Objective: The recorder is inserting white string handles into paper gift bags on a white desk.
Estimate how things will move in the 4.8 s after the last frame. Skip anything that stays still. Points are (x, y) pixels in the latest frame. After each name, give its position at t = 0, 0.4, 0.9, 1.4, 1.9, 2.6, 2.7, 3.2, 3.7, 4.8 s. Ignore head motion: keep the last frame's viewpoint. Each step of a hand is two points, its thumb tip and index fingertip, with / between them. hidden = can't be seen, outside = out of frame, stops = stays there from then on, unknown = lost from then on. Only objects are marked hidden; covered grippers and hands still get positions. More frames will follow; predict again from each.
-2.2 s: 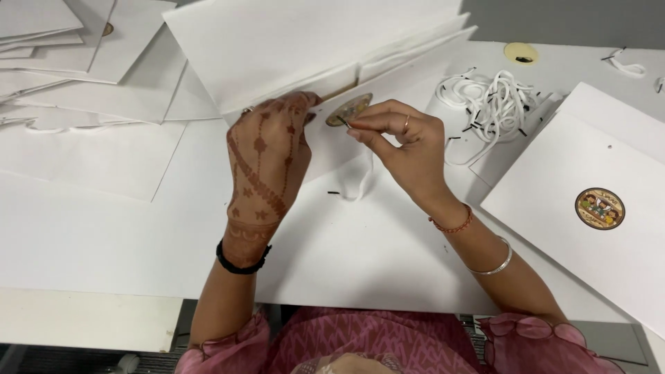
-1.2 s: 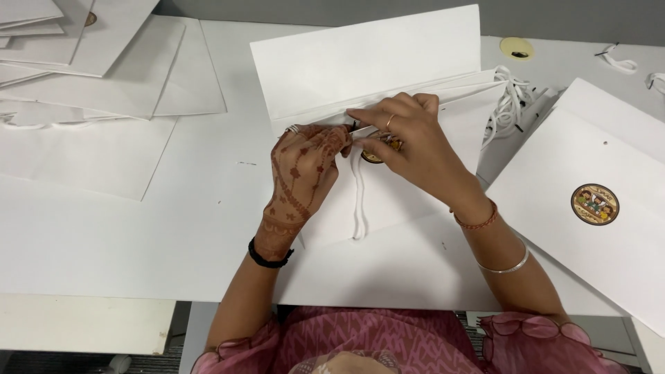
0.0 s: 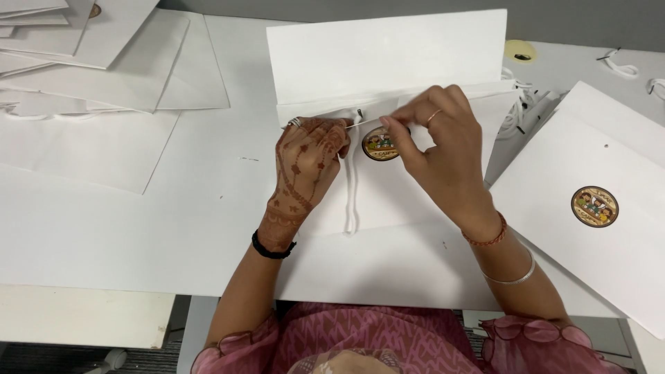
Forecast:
white paper gift bag with round logo: (390, 119) (388, 117) (371, 107) (348, 120) (378, 204) (364, 174) (358, 142) (367, 61) (387, 60) (431, 73)
white string handle with black tips: (351, 182) (365, 201) (387, 181) (490, 131) (476, 142) (440, 124) (435, 120) (374, 158) (385, 162) (405, 173)
left hand: (329, 146)/(343, 142) (325, 151)/(339, 136) (311, 114)/(310, 112) (300, 113)/(302, 117) (319, 153)/(321, 146) (355, 127)/(348, 120) (338, 108)/(334, 102) (354, 107)/(348, 95) (370, 126)/(372, 115) (406, 122)/(428, 95)
right hand: (381, 124)/(384, 122) (346, 172)/(358, 178) (416, 222)/(431, 224) (622, 149)/(615, 170) (610, 106)/(581, 104) (531, 82)/(538, 60) (528, 71)/(534, 55) (403, 105)/(405, 92) (406, 108)/(410, 102) (448, 110)/(479, 113)

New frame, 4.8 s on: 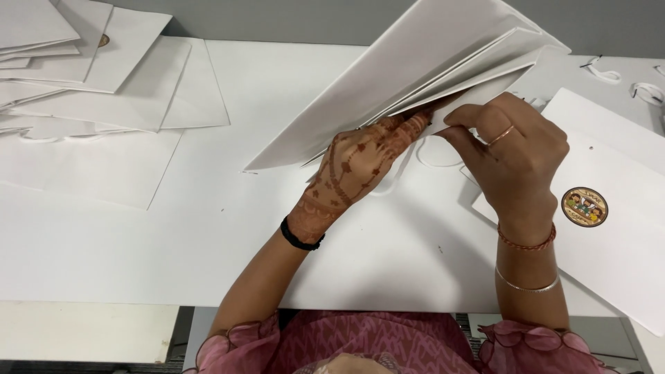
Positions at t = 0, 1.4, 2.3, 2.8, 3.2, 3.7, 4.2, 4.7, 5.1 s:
white paper gift bag with round logo: (416, 88) (392, 62) (404, 114) (407, 122) (428, 110) (408, 76) (390, 69) (367, 64) (387, 66)
white string handle with black tips: (395, 182) (401, 158) (392, 193) (388, 206) (359, 144) (318, 53) (296, 100) (293, 89) (305, 92)
left hand: (395, 134)/(414, 109) (339, 102)/(357, 74) (386, 165)/(411, 156) (377, 188)/(402, 181) (384, 111)/(375, 84) (394, 116)/(386, 103) (393, 92)/(379, 96) (383, 77)/(373, 95) (402, 80)/(390, 98)
right hand: (432, 122)/(460, 124) (431, 116)/(441, 107) (449, 119)/(448, 112) (443, 130)/(441, 119) (438, 135)/(443, 137) (409, 112)/(416, 121) (397, 115)/(408, 133) (489, 92)/(481, 93) (503, 74)/(502, 73)

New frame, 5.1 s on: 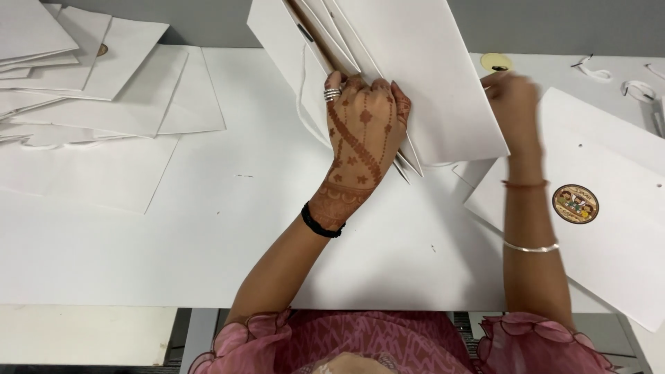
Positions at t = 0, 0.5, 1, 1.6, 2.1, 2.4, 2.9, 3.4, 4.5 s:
white paper gift bag with round logo: (379, 73) (409, 82) (419, 88) (399, 85) (396, 82) (394, 85) (394, 84) (391, 84) (383, 86)
white string handle with black tips: (300, 99) (326, 89) (339, 93) hidden hidden hidden hidden hidden (305, 105)
white string handle with black tips: hidden hidden hidden (399, 148) (380, 174) (386, 171) (387, 173) (393, 176) (390, 182)
left hand: (394, 85)/(383, 103) (413, 100)/(402, 111) (414, 111)/(409, 120) (395, 105)/(387, 116) (388, 114)/(375, 124) (387, 111)/(373, 128) (386, 117)/(368, 134) (388, 120)/(372, 129) (389, 133)/(369, 143)
right hand: (493, 79)/(492, 77) (478, 84)/(485, 84) unknown

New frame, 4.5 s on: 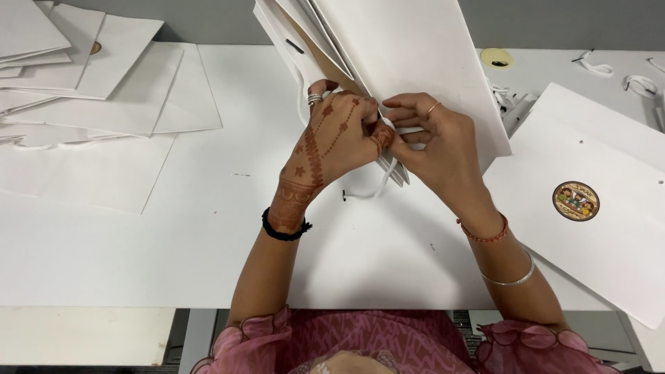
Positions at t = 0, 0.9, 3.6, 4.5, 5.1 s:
white paper gift bag with round logo: (379, 78) (312, 67) (394, 101) (393, 152) (388, 152)
white string handle with black tips: (299, 99) hidden (378, 177) (367, 194) (364, 193)
white string handle with black tips: (387, 177) (434, 109) hidden (393, 200) (433, 161)
left hand: (385, 126)/(365, 137) (331, 91)/(329, 73) (322, 100)/(326, 96) (341, 181)/(345, 169) (338, 182)/(341, 169)
right hand: (385, 131)/(388, 102) (524, 155)/(501, 134) unknown

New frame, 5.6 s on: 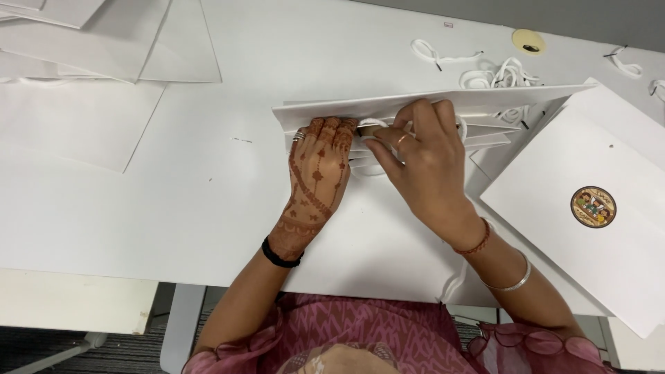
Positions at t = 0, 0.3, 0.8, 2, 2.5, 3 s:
white paper gift bag with round logo: (416, 125) (418, 119) (412, 124) (393, 121) (393, 82) (408, 79)
white string handle with black tips: (369, 172) (365, 175) (366, 177) (346, 195) outside (411, 119)
white string handle with black tips: (461, 127) (460, 146) (459, 140) (383, 197) outside (420, 85)
left hand: (338, 146)/(352, 121) (337, 151)/(350, 122) (333, 147)/(348, 121) (320, 122)/(327, 110) (341, 126)/(248, 95) (313, 114)/(274, 71)
right hand: (371, 142)/(375, 133) (364, 137)/(368, 127) (364, 140)/(371, 137) (346, 212)/(353, 214) outside unknown

